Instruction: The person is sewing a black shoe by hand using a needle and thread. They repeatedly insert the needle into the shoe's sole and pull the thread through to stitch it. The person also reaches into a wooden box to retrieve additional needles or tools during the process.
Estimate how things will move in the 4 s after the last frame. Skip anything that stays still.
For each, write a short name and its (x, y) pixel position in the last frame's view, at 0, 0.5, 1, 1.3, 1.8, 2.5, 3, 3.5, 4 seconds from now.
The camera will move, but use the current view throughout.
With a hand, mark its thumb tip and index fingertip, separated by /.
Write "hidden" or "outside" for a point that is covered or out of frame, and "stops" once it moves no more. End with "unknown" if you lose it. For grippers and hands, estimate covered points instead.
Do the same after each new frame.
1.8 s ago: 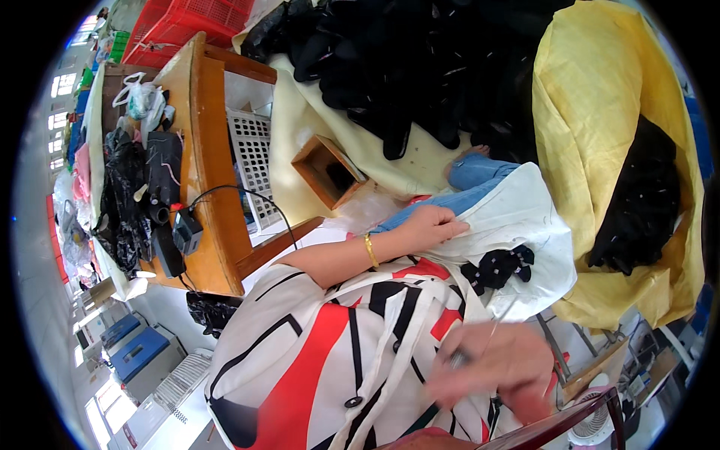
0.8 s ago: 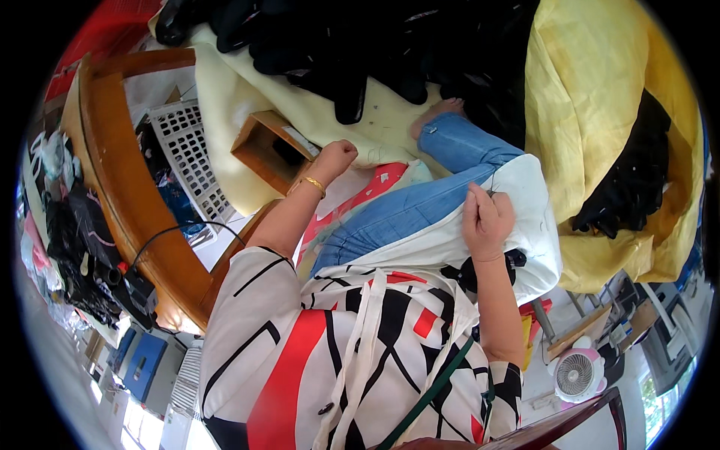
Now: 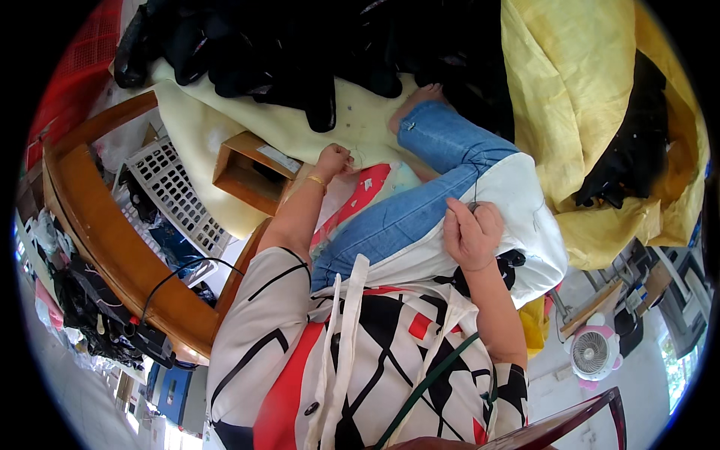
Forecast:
sewing needle: hidden hidden hidden hidden hidden (514, 339) (498, 353) (519, 359) (508, 336)
black sewing thread: hidden hidden hidden (365, 323) (421, 339) (496, 341) (499, 355) (512, 382) (497, 335)
left hand: (347, 151)/(346, 154) (319, 136)/(318, 141) (305, 216)/(312, 222) (343, 306)/(371, 308) (400, 322)/(418, 331) (485, 349)/(483, 332) (520, 354)/(512, 352) (547, 416)/(534, 414) (488, 336)/(494, 327)
right hand: (450, 209)/(451, 200) (441, 198)/(446, 196) (454, 213)/(458, 210) (445, 267)/(453, 259) (421, 343)/(430, 351) (514, 344)/(514, 335) (490, 358)/(495, 352) (521, 364)/(519, 353) (515, 341)/(505, 334)

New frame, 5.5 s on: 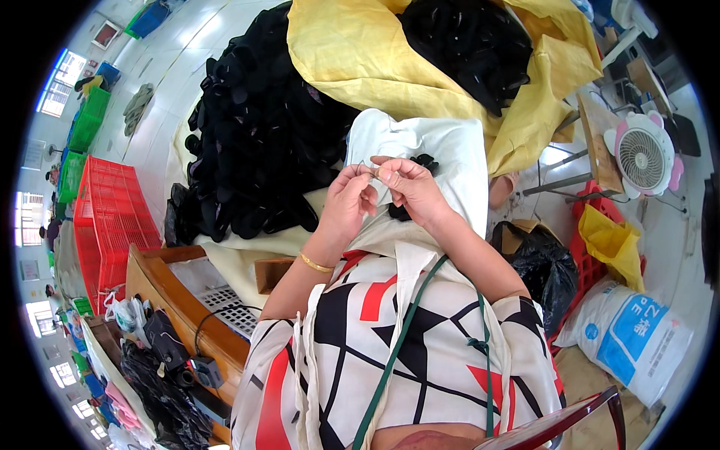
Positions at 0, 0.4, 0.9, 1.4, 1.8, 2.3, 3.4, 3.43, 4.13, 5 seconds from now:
sewing needle: (374, 171) (373, 177) (372, 176) (348, 183) (348, 189) (341, 197) (351, 190) (352, 191) (354, 191) (358, 186)
black sewing thread: (366, 168) (368, 179) (369, 197) (333, 189) (352, 198) (351, 211) (356, 200) (356, 201) (360, 199) (360, 193)
left hand: (368, 173)/(371, 175) (364, 177)/(366, 177) (360, 203)/(366, 204) (306, 182)/(315, 191) (340, 189)/(346, 203) (354, 216)/(352, 211) (342, 183)/(346, 186) (343, 184)/(347, 187) (347, 184)/(348, 188) (352, 185)/(356, 188)
right hand: (384, 170)/(380, 173) (382, 174)/(379, 179) (374, 169)/(375, 176) (351, 183)/(357, 189) (351, 185)/(354, 191) (345, 195)/(348, 202) (366, 196)/(365, 187) (367, 195)/(366, 185) (370, 193)/(373, 191) (364, 195)/(368, 195)

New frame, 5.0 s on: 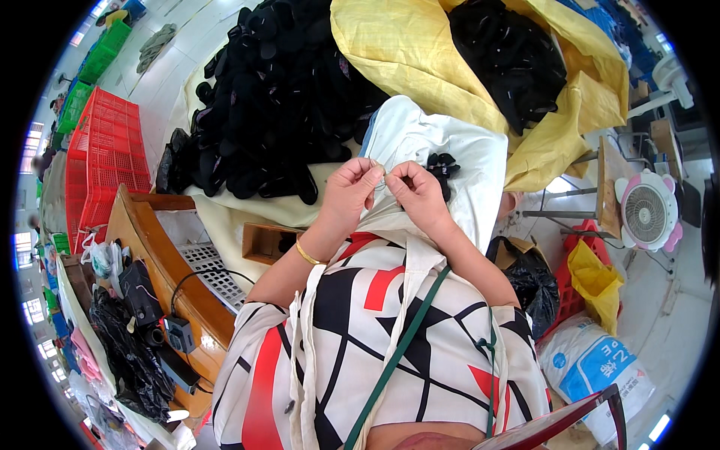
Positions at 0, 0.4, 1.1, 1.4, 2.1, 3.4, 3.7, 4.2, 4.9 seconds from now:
sewing needle: (384, 171) (386, 174) (377, 172) (334, 165) (258, 149) (330, 163) (340, 169) hidden hidden
black sewing thread: (384, 178) (386, 180) (378, 182) (346, 198) (366, 189) (324, 183) (316, 204) (328, 191) (326, 187)
left hand: (378, 168)/(381, 172) (382, 170)/(384, 178) (371, 171)/(369, 173) (330, 163)/(332, 166) (262, 154)/(266, 160) (324, 210)/(328, 215) (308, 253)/(308, 257) (291, 251)/(285, 254) (291, 246)/(281, 255)
right hand: (387, 181)/(390, 182) (395, 176)/(390, 184) (383, 185)/(385, 190) (364, 233)/(370, 233) (486, 181)/(490, 175) (336, 153)/(333, 157) (341, 162)/(341, 167) (349, 159)/(351, 165) (345, 156)/(347, 164)

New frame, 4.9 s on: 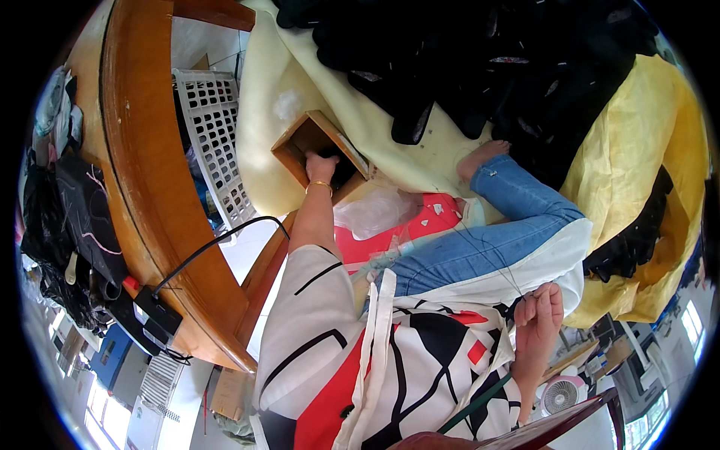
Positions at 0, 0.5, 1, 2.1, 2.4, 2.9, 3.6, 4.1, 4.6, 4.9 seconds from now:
sewing needle: hidden hidden hidden hidden hidden hidden (615, 428) outside (630, 448) hidden
black sewing thread: (495, 258) (496, 262) (497, 258) (497, 274) (504, 282) (509, 343) (551, 440) (592, 370) (585, 437) (570, 338)
left hand: (336, 156)/(313, 152) (338, 172)/(335, 175) (337, 158)/(333, 161) (347, 178)/(332, 165) (342, 170)/(335, 166) (326, 169)/(323, 164) (489, 215)/(506, 200) (518, 287)/(519, 280) (498, 226)/(486, 229) (402, 181)/(395, 181)
right hand: (548, 291)/(540, 294) (542, 291)/(533, 293) (538, 287)/(530, 289) (538, 295)/(530, 294) (541, 299)/(534, 300) (542, 385)/(538, 375) (608, 433)/(599, 427) unknown

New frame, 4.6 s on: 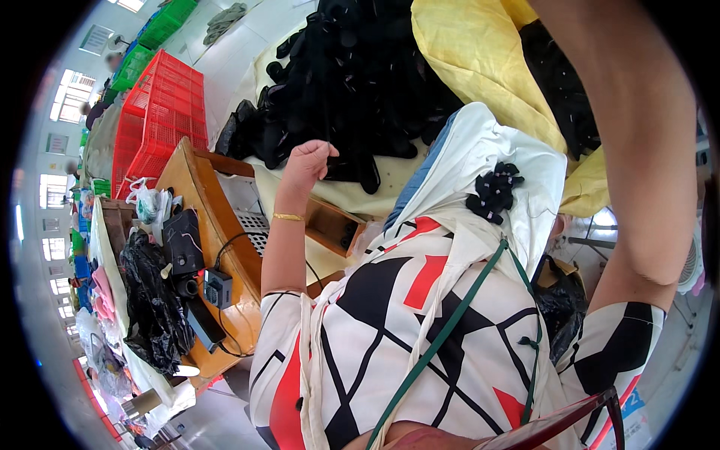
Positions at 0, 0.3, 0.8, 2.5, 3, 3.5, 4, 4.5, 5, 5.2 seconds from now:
sewing needle: (421, 17) (417, 14) (411, 10) hidden hidden hidden hidden (469, 155) (470, 158) (474, 161)
black sewing thread: (327, 112) (344, 133) (378, 50) (470, 86) (524, 121) (538, 153) (509, 179) (524, 183) stops
thread snips on a green strap: hidden hidden hidden hidden (499, 234) (499, 234) (499, 234) (505, 234) (466, 184) (465, 184)
left hand: (319, 153)/(324, 161) (336, 197)/(337, 202) (330, 68)/(343, 64) (299, 135)/(303, 140) (357, 116)/(355, 124) (387, 126)/(388, 130) (447, 149)/(445, 158) (464, 147)/(466, 151) (466, 154)/(467, 158) (470, 158)/(470, 161)

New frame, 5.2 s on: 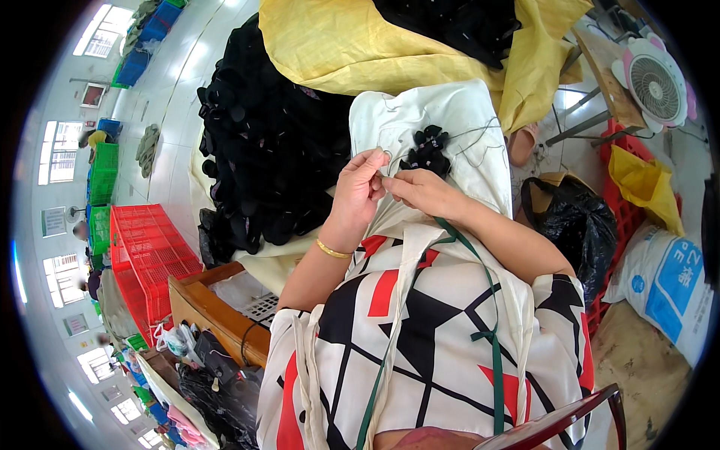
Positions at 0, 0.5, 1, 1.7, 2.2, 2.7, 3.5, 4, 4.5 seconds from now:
sewing needle: (382, 153) (381, 149) (410, 162) (436, 145) (419, 156) (398, 168) (397, 170) (418, 143) (412, 145)
black sewing thread: (450, 138) (453, 138) (470, 131) (477, 118) (473, 124) (474, 128) (462, 130) stops
thread snips on a green strap: (389, 179) (397, 183) (423, 205) stops
left hand: (376, 153)/(380, 155) (376, 149)/(381, 152) (405, 166)/(405, 168) (351, 372)/(396, 357) (396, 168)/(394, 162) (393, 174)/(399, 179) (396, 180)/(382, 183) (368, 175)/(360, 171) (390, 174)/(393, 179)
right hand: (386, 183)/(396, 198) (395, 189)/(407, 206) (418, 166)/(421, 165) (443, 137)/(442, 148) (426, 150)/(425, 157) (403, 176)/(409, 177) (400, 171)/(407, 181) (420, 147)/(423, 156) (415, 147)/(419, 155)

